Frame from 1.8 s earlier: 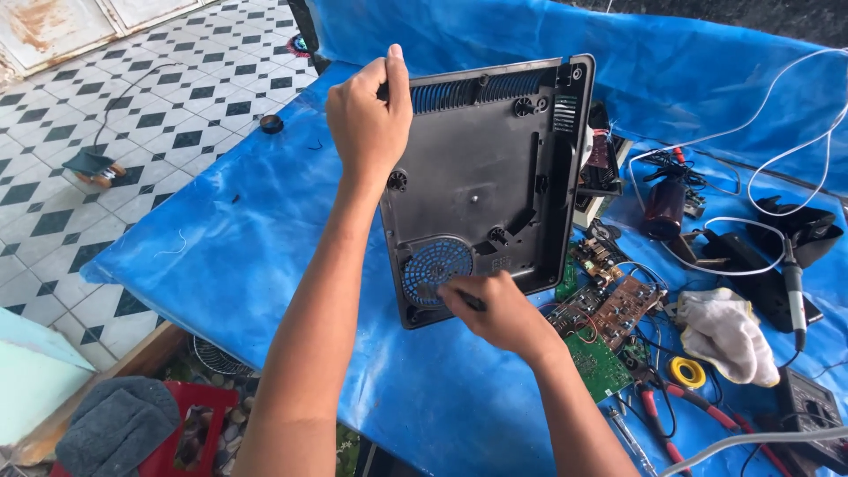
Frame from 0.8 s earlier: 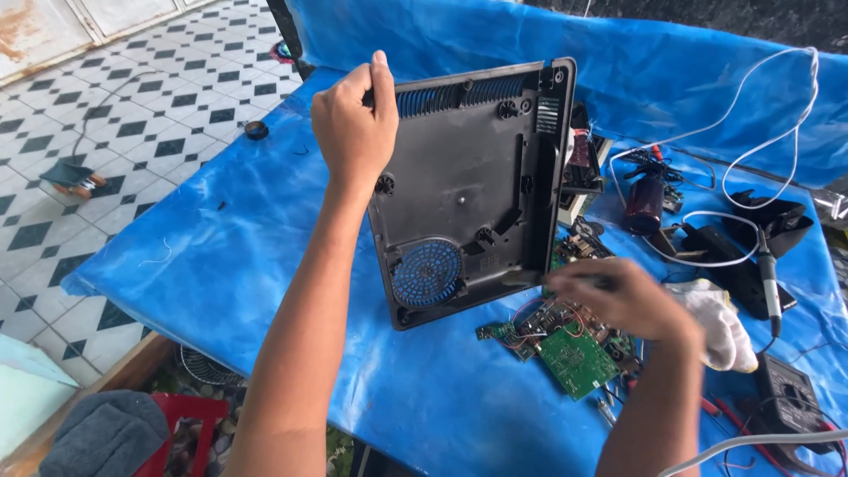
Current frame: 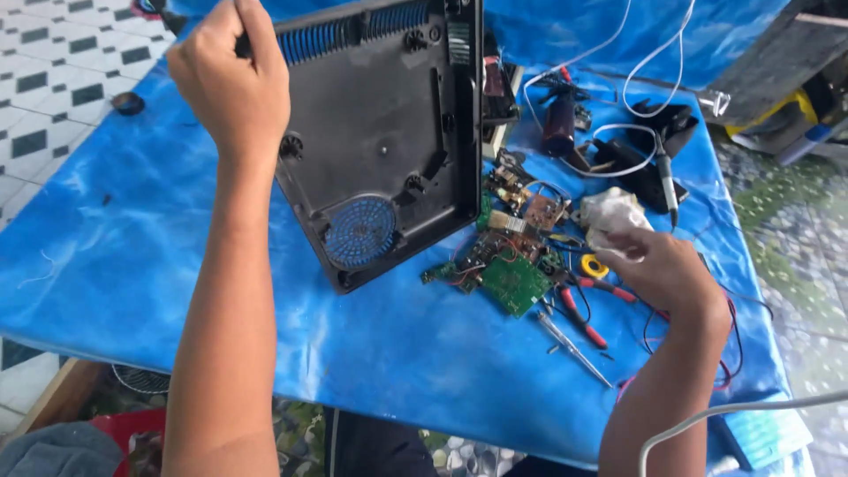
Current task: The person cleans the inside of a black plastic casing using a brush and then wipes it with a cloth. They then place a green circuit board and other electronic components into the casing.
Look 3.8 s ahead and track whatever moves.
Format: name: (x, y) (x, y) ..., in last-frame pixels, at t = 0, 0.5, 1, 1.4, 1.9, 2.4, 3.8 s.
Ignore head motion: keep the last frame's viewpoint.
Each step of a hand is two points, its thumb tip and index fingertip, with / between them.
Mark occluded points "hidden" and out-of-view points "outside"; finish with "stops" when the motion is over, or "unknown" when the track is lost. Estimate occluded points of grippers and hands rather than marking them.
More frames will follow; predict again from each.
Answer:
black plastic casing: (378, 143) (376, 145) (350, 169) (382, 158) (337, 162) (359, 168) (400, 226)
white cloth with yellow trim: (615, 219) (607, 227) (335, 51) (299, 44) outside (357, 57) hidden
left hand: outside/(238, 63) outside/(260, 61) outside/(259, 51) outside/(265, 55) (236, 9)/(270, 74) (251, 30)/(289, 75) (329, 217)/(342, 164)
right hand: (598, 256)/(609, 243) (628, 230)/(632, 223) (372, 85)/(379, 57) (319, 123)/(304, 77) (354, 67)/(359, 49) outside (438, 135)/(427, 141)

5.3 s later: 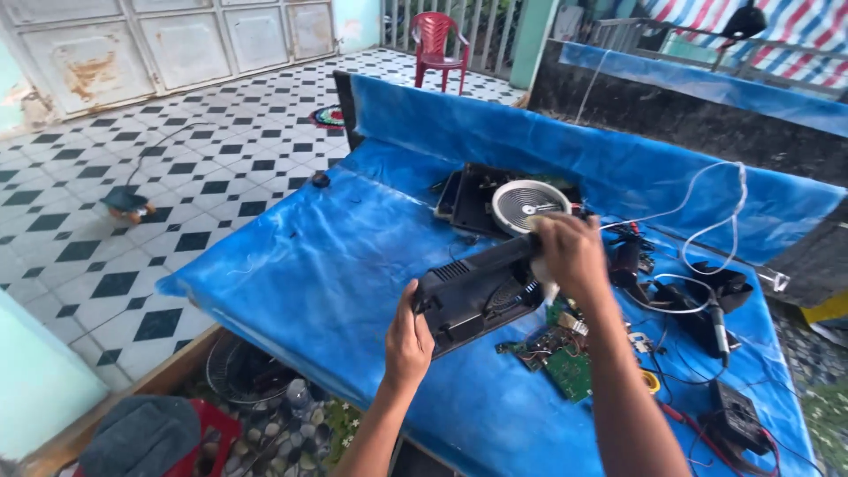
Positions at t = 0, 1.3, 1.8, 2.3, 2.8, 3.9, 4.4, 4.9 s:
black plastic casing: (484, 291) (535, 271) (503, 288) (474, 278) (506, 259) (519, 266) (549, 263) (545, 261)
white cloth with yellow trim: (545, 258) (447, 330) (586, 270) (573, 245) (502, 226) (569, 256) (629, 248) (623, 249)
left hand: (421, 315)/(412, 290) (445, 331)/(423, 300) (436, 322)/(430, 298) (391, 313)/(372, 292) (429, 267)/(379, 226) (484, 259)/(481, 247) (486, 258)/(485, 247) (484, 252)/(480, 243)
right hand: (540, 223)/(535, 226) (434, 308)/(425, 287) (597, 241)/(599, 220) (572, 225)/(575, 224) (506, 210)/(489, 191) (580, 234)/(580, 211) (649, 219)/(656, 209) (632, 252)/(615, 244)

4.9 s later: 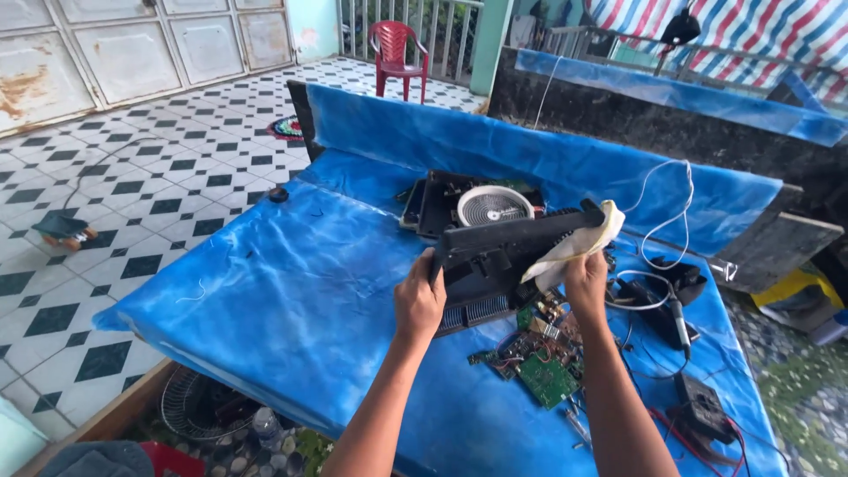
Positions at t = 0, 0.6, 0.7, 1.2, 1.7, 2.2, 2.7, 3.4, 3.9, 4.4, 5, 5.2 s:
black plastic casing: (504, 265) (508, 258) (512, 261) (511, 264) (445, 243) (415, 286) (399, 297) (436, 289) (442, 286) (415, 284) (342, 283) (249, 260)
white cloth with yellow trim: (579, 246) (563, 298) (575, 290) (538, 294) (506, 201) (469, 245) (446, 259) (518, 227) (522, 263) (521, 215) (508, 282) (467, 328)
left hand: (441, 261)/(438, 251) (440, 261)/(436, 251) (441, 260)/(437, 251) (443, 263)/(440, 255) (375, 262)/(365, 259) (367, 277)/(362, 267) (359, 301)/(360, 285) (357, 292)/(361, 280) (362, 291)/(360, 281) (316, 284)/(322, 287) (220, 317)/(213, 326) (98, 346)/(98, 354)
right hand: (587, 249)/(570, 242) (600, 232)/(580, 210) (607, 225)/(588, 206) (558, 278)/(547, 269) (509, 190)/(517, 189) (435, 275)/(441, 254) (407, 290)/(410, 260) (481, 257)/(499, 226) (525, 255)/(527, 260) (522, 224)/(520, 238) (516, 303)/(502, 315) (478, 370)/(481, 341)

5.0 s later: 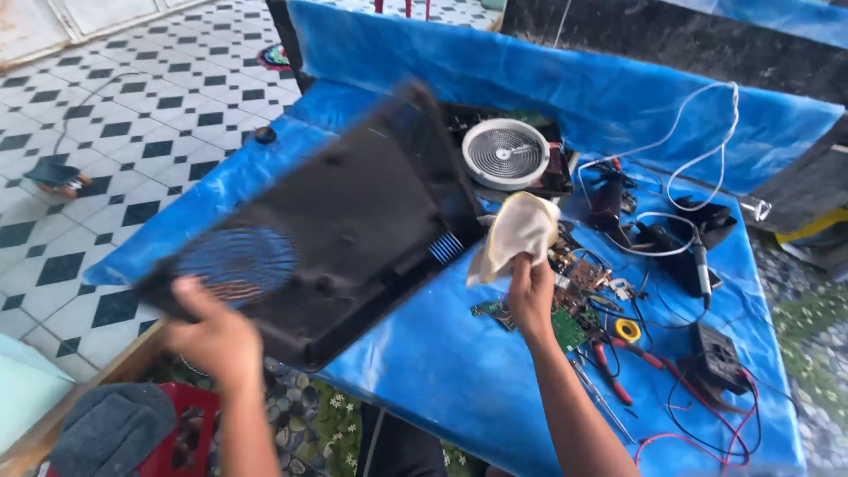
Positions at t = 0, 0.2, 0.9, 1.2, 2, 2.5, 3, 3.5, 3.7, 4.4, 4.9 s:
black plastic casing: (331, 238) (219, 219) (190, 271) (197, 275) (228, 280) (289, 285) (396, 301) (385, 307) (398, 279) (386, 318) (386, 308)
white cloth with yellow trim: (517, 235) (469, 285) (398, 340) (410, 338) (449, 322) (638, 304) (646, 294) stops
left hand: (195, 282)/(193, 289) (49, 326)/(62, 328) (36, 392)/(1, 394) (42, 392)/(26, 384) (82, 389)/(96, 378) (150, 360)/(178, 360) (282, 297)/(290, 306) (265, 300)/(271, 307) (290, 352)/(300, 350) (269, 387)/(279, 383) (369, 455)/(362, 457)
right hand: (524, 257)/(509, 269) (482, 327)/(485, 297) (423, 371)/(406, 313) (438, 360)/(417, 325) (473, 349)/(454, 314) (670, 317)/(663, 290) (540, 300)/(539, 269) (497, 362)/(486, 350) (477, 345)/(450, 338) (473, 330)/(476, 306) (437, 262)/(445, 259)

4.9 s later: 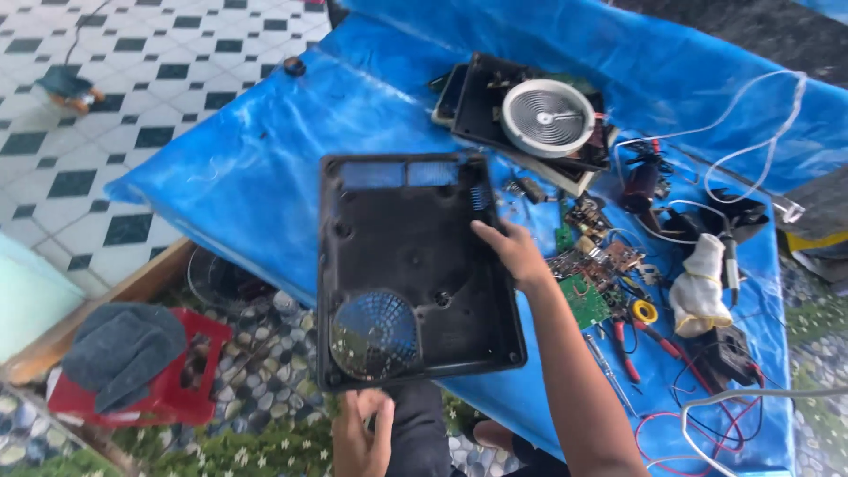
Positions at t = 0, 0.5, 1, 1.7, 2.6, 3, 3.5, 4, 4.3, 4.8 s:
green square circuit board: (583, 301) (583, 301) (583, 301) (655, 284) (837, 241) (714, 254) (692, 267) (825, 253) (839, 259) outside
brown circuit board: (621, 254) (621, 254) (621, 254) (590, 282) (603, 275) (590, 287) stops
left hand: (387, 403)/(379, 404) (295, 369)/(334, 393) (337, 362)/(343, 364) (355, 356)/(355, 384) (386, 327)/(380, 330) (527, 280)/(508, 243) (621, 269)/(623, 265) (575, 279)/(575, 247) (561, 259)/(573, 245) (575, 253)/(566, 232)
right hand: (474, 224)/(479, 223) (480, 211)/(477, 209) (558, 321)/(600, 280) (675, 287)/(658, 306) outside (755, 261)/(740, 276) (731, 274)/(713, 259) outside/(837, 271) outside outside

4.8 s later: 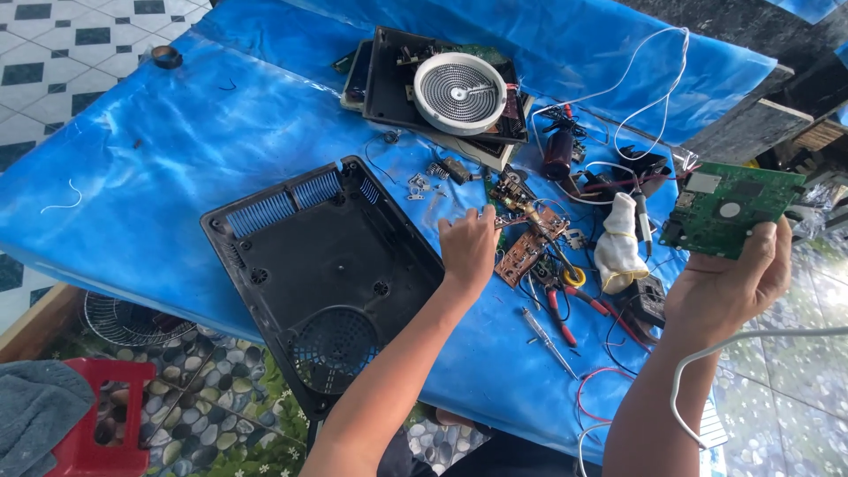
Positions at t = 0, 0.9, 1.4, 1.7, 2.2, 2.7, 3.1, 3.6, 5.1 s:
green square circuit board: (730, 209) (597, 222) (583, 217) (576, 216) (584, 216) (543, 240) (420, 291) (401, 312) (400, 310)
left hand: (499, 229)/(487, 209) (534, 218)/(522, 205) (531, 200)/(534, 196) (527, 208)/(531, 217) (519, 201)/(518, 228) (459, 163)/(432, 140) (276, 191)/(235, 182) (252, 284)/(226, 284) (242, 282)/(229, 287)
right hand: (769, 232)/(761, 207) (635, 229)/(619, 217) (615, 225)/(600, 212) (607, 226)/(593, 213) (609, 221)/(599, 210) (569, 238)/(563, 226) (426, 267)/(417, 261) (398, 289)/(392, 282) (405, 294)/(396, 290)

